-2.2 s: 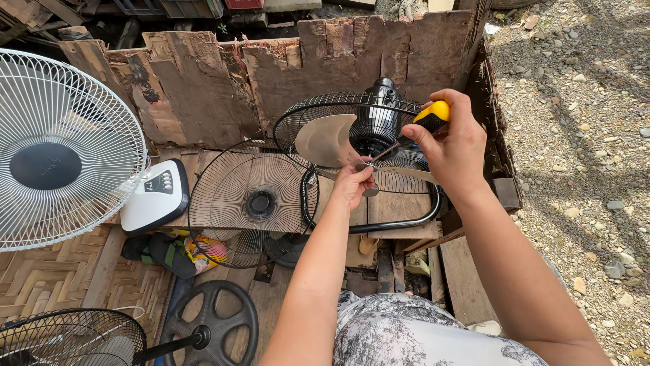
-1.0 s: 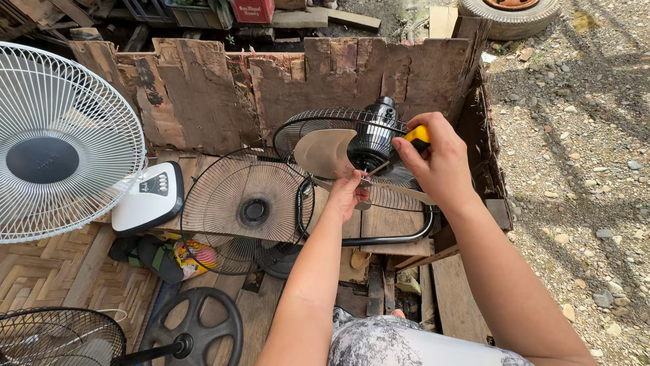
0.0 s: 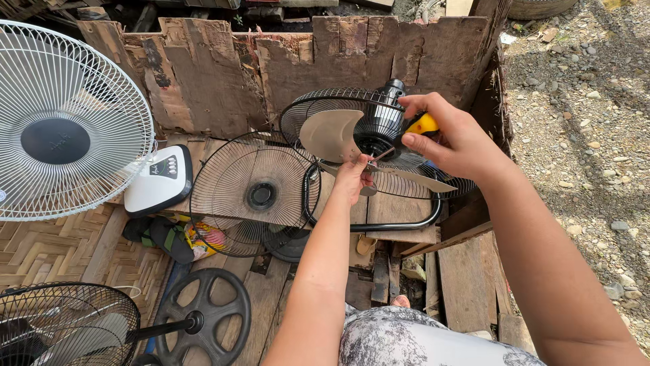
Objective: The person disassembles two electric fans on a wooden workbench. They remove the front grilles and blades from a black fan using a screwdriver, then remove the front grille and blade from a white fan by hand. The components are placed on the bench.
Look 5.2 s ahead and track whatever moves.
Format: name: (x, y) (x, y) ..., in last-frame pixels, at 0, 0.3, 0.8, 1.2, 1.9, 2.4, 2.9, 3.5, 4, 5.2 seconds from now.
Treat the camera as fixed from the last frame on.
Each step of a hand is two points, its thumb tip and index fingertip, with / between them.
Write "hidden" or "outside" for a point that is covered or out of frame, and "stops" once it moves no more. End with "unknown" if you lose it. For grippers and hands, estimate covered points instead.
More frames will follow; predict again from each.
yellow and black screwdriver: (409, 135) (417, 129) (410, 128) (403, 127) (412, 128) (422, 126) (405, 136) (269, 138) (276, 149) (292, 164)
silver three-blade fan propeller: (367, 166) (368, 166) (366, 165) (368, 165) (368, 166) (367, 167) (330, 186) (252, 205) (261, 181) (267, 177)
left hand: (362, 156)/(371, 162) (362, 155)/(371, 160) (362, 156)/(371, 160) (362, 155)/(372, 160) (363, 155)/(372, 160) (360, 157)/(370, 163) (330, 178)/(343, 178) (242, 189)/(244, 197) (256, 182)/(264, 185) (282, 181)/(286, 178)
right hand: (403, 142)/(410, 121) (407, 124)/(432, 94) (421, 128)/(435, 94) (410, 126)/(412, 97) (420, 127)/(424, 100) (427, 118)/(449, 89) (411, 126)/(423, 102) (283, 137)/(288, 118) (288, 148)/(300, 139) (302, 163)/(311, 155)

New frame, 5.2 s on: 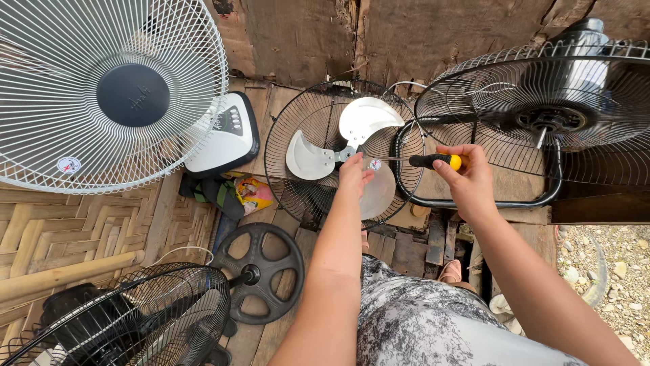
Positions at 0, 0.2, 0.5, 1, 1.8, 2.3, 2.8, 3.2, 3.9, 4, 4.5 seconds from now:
yellow and black screwdriver: (419, 161) (429, 164) (526, 173) outside hidden hidden outside outside outside outside outside
silver three-blade fan propeller: (347, 156) (342, 170) stops
black wire rear grille: (550, 119) (550, 119) (550, 119) (559, 136) (531, 93) (529, 96) (548, 116) stops
black fan motor on tubular stand: (567, 86) (567, 86) (567, 86) (570, 107) (541, 75) (536, 86) stops
black plastic lock nut: (547, 123) (547, 123) (547, 123) (547, 123) (536, 103) (533, 106) (533, 119) (541, 121) (523, 116) stops
left hand: (360, 159)/(361, 154) (378, 151)/(380, 147) (438, 147)/(440, 147) (518, 143)/(499, 155) (520, 105)/(513, 115) (520, 107)/(514, 122) (533, 116)/(502, 118) (551, 129)/(504, 115) (542, 104)/(497, 128) (541, 104)/(502, 128) (520, 101)/(515, 137)
right hand: (437, 162)/(449, 152) (447, 163)/(459, 153) (558, 157)/(571, 150) outside outside outside outside outside outside outside outside

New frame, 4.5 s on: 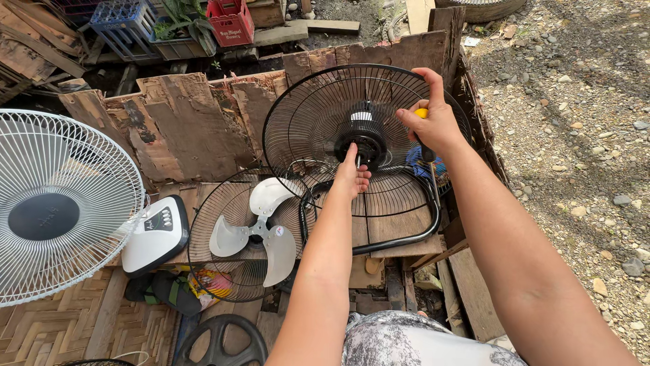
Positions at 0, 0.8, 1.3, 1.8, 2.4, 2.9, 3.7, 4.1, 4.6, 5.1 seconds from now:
left hand: (351, 144)/(365, 169) (348, 156)/(376, 168) (368, 146)/(348, 156) (367, 145)/(352, 158) (353, 173)/(354, 186) (363, 153)/(347, 161) (349, 159)/(368, 168) (373, 159)/(353, 146) (358, 148)/(349, 162) (374, 162)/(356, 147)

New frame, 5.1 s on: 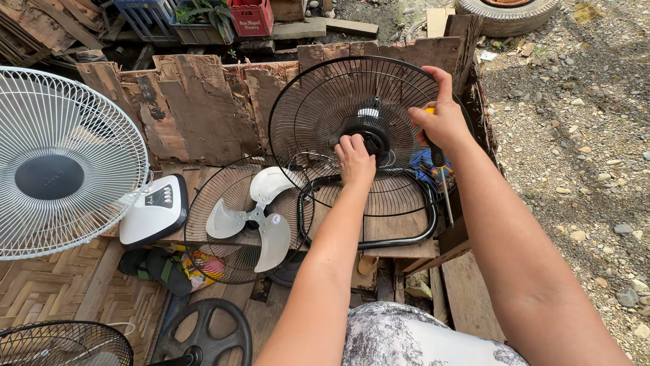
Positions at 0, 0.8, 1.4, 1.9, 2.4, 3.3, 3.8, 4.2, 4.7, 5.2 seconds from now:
left hand: (376, 156)/(360, 140) (377, 156)/(355, 142) (370, 153)/(352, 141) (360, 144)/(360, 159) (370, 159)/(364, 138) (377, 156)/(358, 138) (375, 156)/(358, 140) (354, 141)/(350, 154) (371, 144)/(349, 147) (376, 160)/(357, 139)

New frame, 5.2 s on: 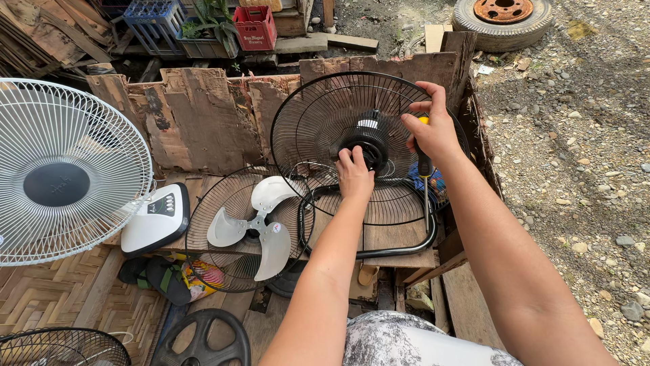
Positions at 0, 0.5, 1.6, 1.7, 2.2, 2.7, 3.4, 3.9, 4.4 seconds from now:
yellow and black screwdriver: (425, 166) (426, 167) (422, 164) (421, 163) (412, 154) (399, 149) (358, 163) (293, 174) (252, 161)
black wire rear grille: (364, 151) (364, 153) (364, 152) (364, 152) (366, 154) (363, 154) (340, 171) (277, 194) (231, 171)
black plastic lock nut: (362, 158) (359, 158) (360, 158) (362, 161) (360, 171) (362, 179) (331, 212) (239, 231) (242, 246)
left hand: (375, 169)/(356, 148) (370, 156)/(348, 154) (370, 156)/(351, 156) (353, 154)/(354, 166) (350, 164)/(359, 166) (350, 158)/(358, 168) (335, 201)/(334, 196) (264, 236)/(257, 244) (258, 243)/(254, 244)
right hand: (404, 119)/(420, 87) (405, 119)/(422, 87) (402, 115)/(420, 86) (402, 114)/(419, 86) (404, 100)/(415, 77) (400, 90)/(408, 84) (337, 117)/(348, 111) (270, 126)/(282, 119) (230, 119)/(242, 113)

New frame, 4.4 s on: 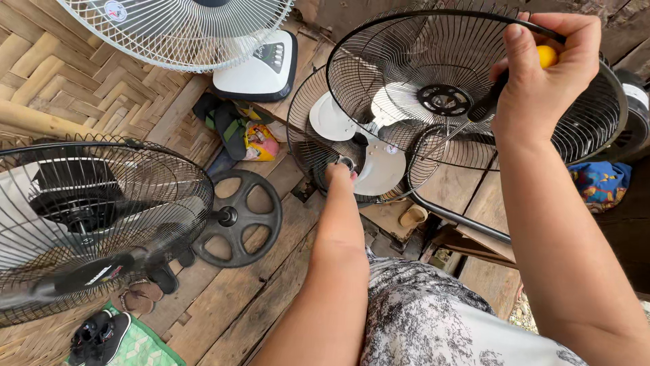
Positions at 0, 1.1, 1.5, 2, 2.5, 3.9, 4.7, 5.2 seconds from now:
yellow and black screwdriver: (485, 106) (452, 88) hidden hidden hidden (472, 192) (459, 208) (369, 133)
black wire rear grille: (444, 101) (392, 85) (380, 109) (375, 119) (371, 122) (382, 128) (385, 138) (351, 128)
black plastic lock nut: (343, 164) (352, 144) (352, 144) (352, 144) hidden hidden hidden hidden
left hand: (345, 162)/(338, 159) (318, 134)/(334, 139) (322, 155)/(334, 162) (317, 168)/(319, 167) (312, 170)/(301, 168) (413, 197)/(409, 190) (404, 207)/(406, 191) (342, 147)/(344, 135)
right hand: (513, 31)/(538, 30) (452, 32)/outside (427, 154)/(433, 131) (420, 186)/(427, 180) (422, 186)/(428, 182) (449, 190)/(464, 171) (434, 208)/(451, 180) (362, 111)/(363, 100)

